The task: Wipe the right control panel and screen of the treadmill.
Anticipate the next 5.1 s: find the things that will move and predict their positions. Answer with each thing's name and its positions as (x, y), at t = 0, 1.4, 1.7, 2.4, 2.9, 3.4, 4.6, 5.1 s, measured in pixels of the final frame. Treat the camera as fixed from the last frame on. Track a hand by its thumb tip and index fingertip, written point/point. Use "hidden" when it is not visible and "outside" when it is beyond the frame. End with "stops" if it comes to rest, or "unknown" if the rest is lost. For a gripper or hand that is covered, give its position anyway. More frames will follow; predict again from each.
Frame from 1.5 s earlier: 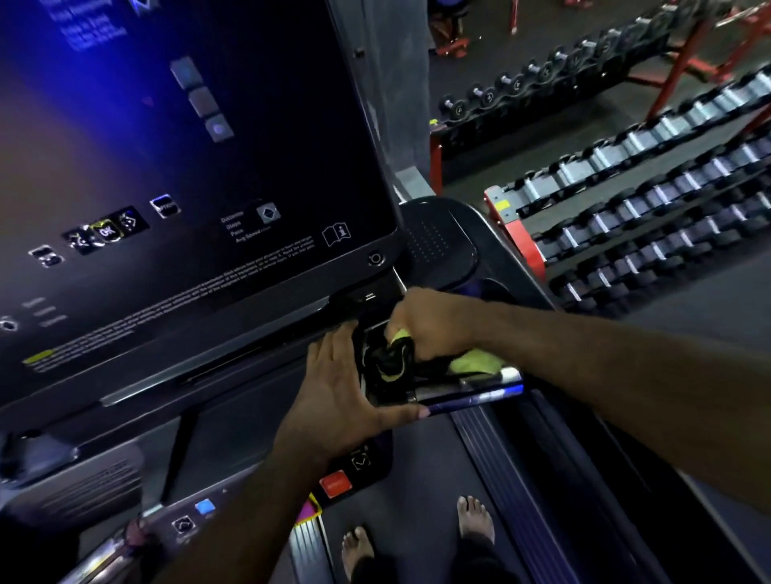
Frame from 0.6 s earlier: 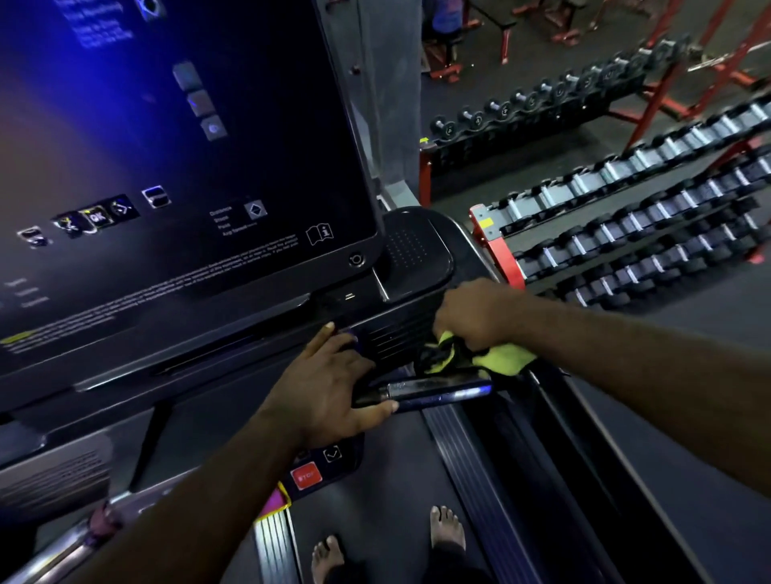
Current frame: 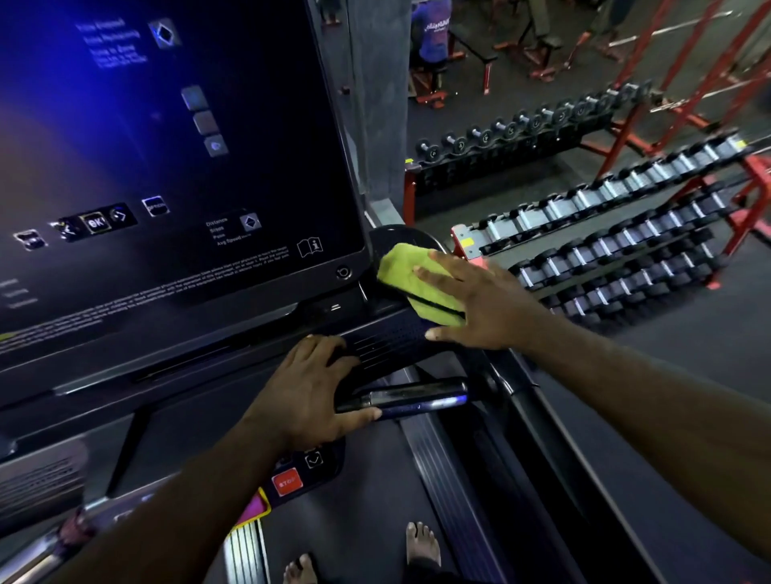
lime green and black cleaning cloth: (419, 282) (451, 297) (452, 288) (438, 271) (453, 260) (452, 356) (342, 379) (391, 376)
left hand: (378, 410)/(357, 361) (378, 408)/(356, 351) (378, 407)/(357, 359) (378, 410)/(359, 357) (378, 410)/(360, 364) (376, 428)/(358, 384) (315, 496)/(320, 348) (320, 483)/(325, 351)
right hand: (430, 317)/(418, 270) (440, 334)/(464, 281) (442, 307)/(457, 258) (434, 295)/(427, 254) (448, 237)/(452, 234) (480, 415)/(445, 366) (328, 399)/(337, 390) (395, 366)/(418, 380)

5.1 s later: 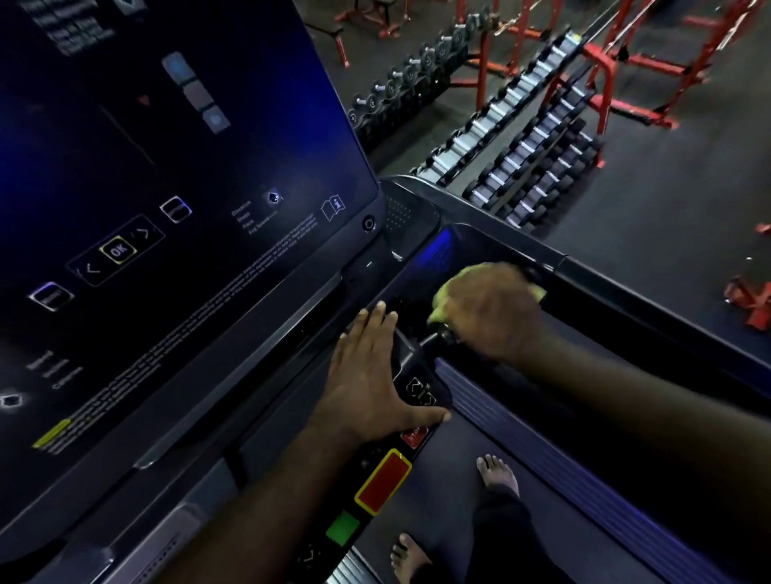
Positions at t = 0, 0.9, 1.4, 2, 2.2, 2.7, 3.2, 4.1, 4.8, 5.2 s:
lime green and black cleaning cloth: (446, 303) (465, 296) (450, 303) (457, 317) (465, 295) (472, 301) (470, 299) (490, 335) (449, 318) (475, 289)
left hand: (449, 409)/(385, 302) (448, 411)/(390, 305) (448, 408)/(389, 305) (449, 391)/(402, 313) (438, 354)/(406, 329) (442, 333)/(417, 342) (444, 334)/(419, 342) (434, 318)/(423, 313) (422, 309)/(411, 293) (421, 308)/(409, 295)
right hand: (450, 289)/(468, 297) (425, 317)/(422, 313) (426, 337)/(424, 322) (443, 302)/(445, 301) (440, 332)/(437, 315) (476, 298)/(468, 277) (467, 308)/(468, 292) (515, 311)/(484, 312) (475, 286)/(447, 298) (516, 268)/(472, 269)

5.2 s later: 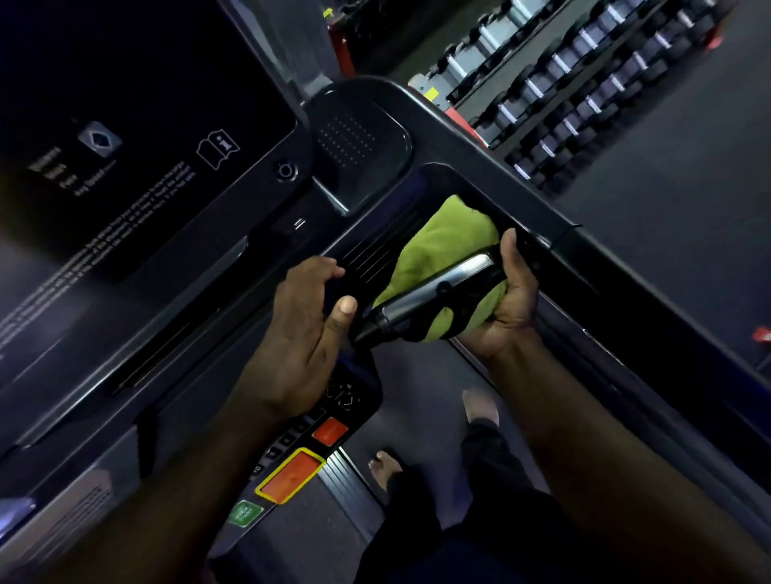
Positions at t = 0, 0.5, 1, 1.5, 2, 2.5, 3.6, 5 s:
lime green and black cleaning cloth: (443, 259) (413, 279) (423, 326) (420, 276) (404, 289) (436, 119) (437, 100) (352, 21)
left hand: (341, 300)/(340, 272) (345, 301)/(341, 259) (345, 300)/(344, 264) (377, 362)/(349, 320) (387, 358)/(345, 284) (470, 276)/(387, 167) (476, 271)/(394, 166) (411, 338)/(368, 289)
right hand: (501, 237)/(446, 230) (467, 264)/(400, 254) (362, 338)/(396, 310) (381, 310)/(398, 274) (387, 295)/(412, 275) (434, 153)/(421, 97) (433, 143)/(440, 86) (350, 117)/(335, 82)

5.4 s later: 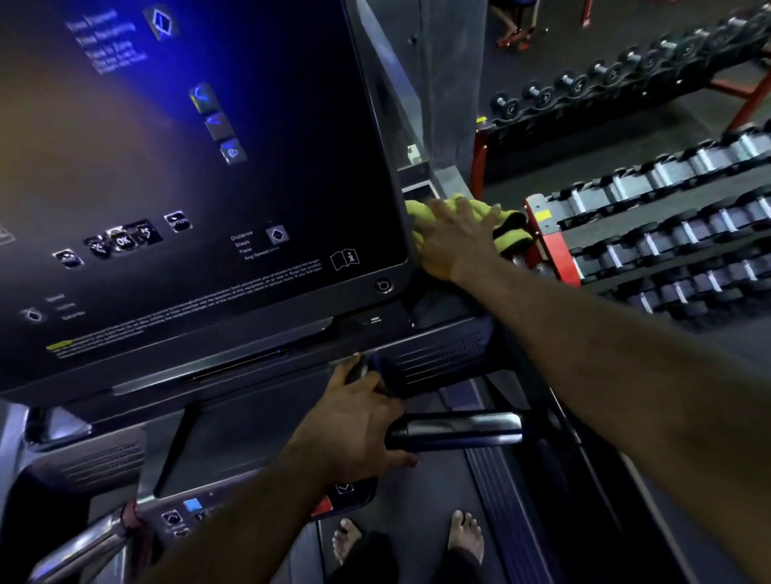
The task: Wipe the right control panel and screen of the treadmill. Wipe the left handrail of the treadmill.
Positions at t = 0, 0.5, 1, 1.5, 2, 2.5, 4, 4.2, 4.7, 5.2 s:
lime green and black cleaning cloth: (472, 219) (501, 237) (572, 382) (405, 522) (295, 411) (243, 409) outside hidden outside outside
left hand: (420, 454)/(401, 413) (423, 458)/(400, 420) (394, 498)/(397, 407) (215, 575)/(182, 463) (222, 576)/(177, 466) outside/(101, 549) unknown
right hand: (410, 234)/(410, 220) (481, 264)/(498, 229) (549, 432)/(555, 378) (414, 556)/(421, 492) (289, 436)/(291, 402) (169, 453)/(177, 435) outside unknown

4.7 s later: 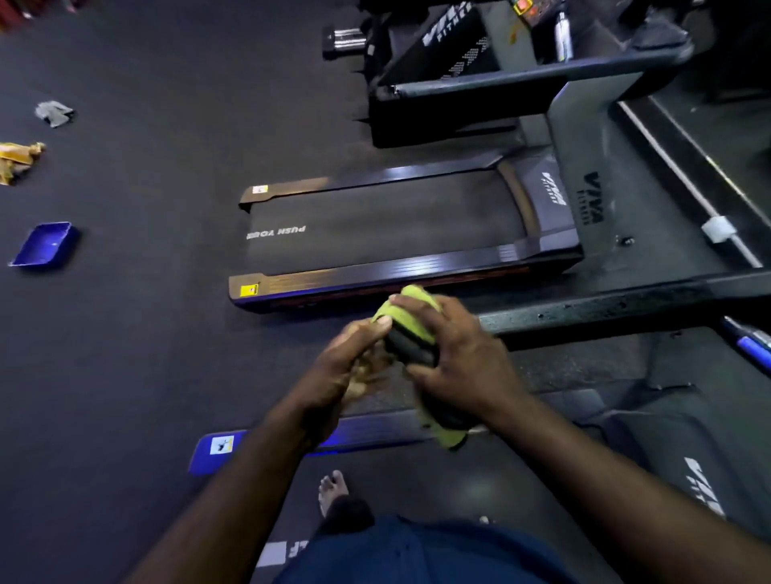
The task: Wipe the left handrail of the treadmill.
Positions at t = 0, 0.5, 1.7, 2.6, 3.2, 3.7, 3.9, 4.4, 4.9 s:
lime green and black cleaning cloth: (412, 328) (399, 308) (438, 305) (480, 303) (634, 271) (721, 262) (699, 280) (692, 307) (658, 332)
left hand: (391, 325)/(398, 331) (353, 329)/(357, 318) (386, 294)/(403, 281) (434, 255)/(446, 258) (514, 320)/(532, 304) (515, 320)/(538, 301) stops
right hand: (408, 368)/(397, 292) (372, 317)/(387, 302) (422, 299)/(429, 300) (466, 293)/(493, 280) (592, 276)/(632, 267) (675, 266)/(711, 257) (644, 280)/(687, 285) (692, 309)/(714, 330) (667, 333)/(677, 347)

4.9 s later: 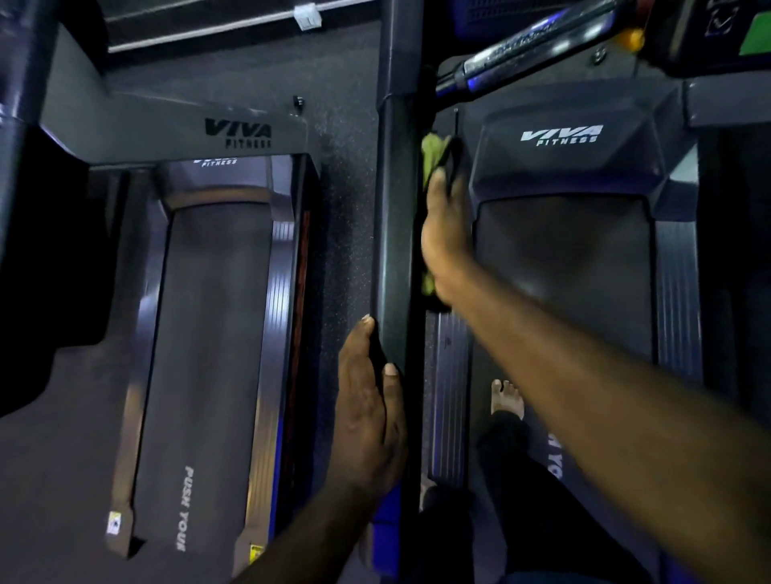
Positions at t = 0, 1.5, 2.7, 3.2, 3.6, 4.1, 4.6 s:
lime green and black cleaning cloth: (436, 169) (408, 524) (375, 325) (383, 209) (389, 145) (355, 148) (361, 525)
left hand: (385, 365)/(367, 318) (384, 364)/(366, 323) (277, 465)/(317, 439) (389, 403)/(380, 372) (401, 346)/(391, 341) (385, 346)/(401, 368) (307, 489)/(330, 509)
right hand: (443, 165)/(456, 152) (435, 476)/(438, 438) (323, 363)/(343, 312) (339, 263)/(352, 221) (336, 234)/(357, 197) (357, 196)/(352, 163) (348, 575)/(336, 528)

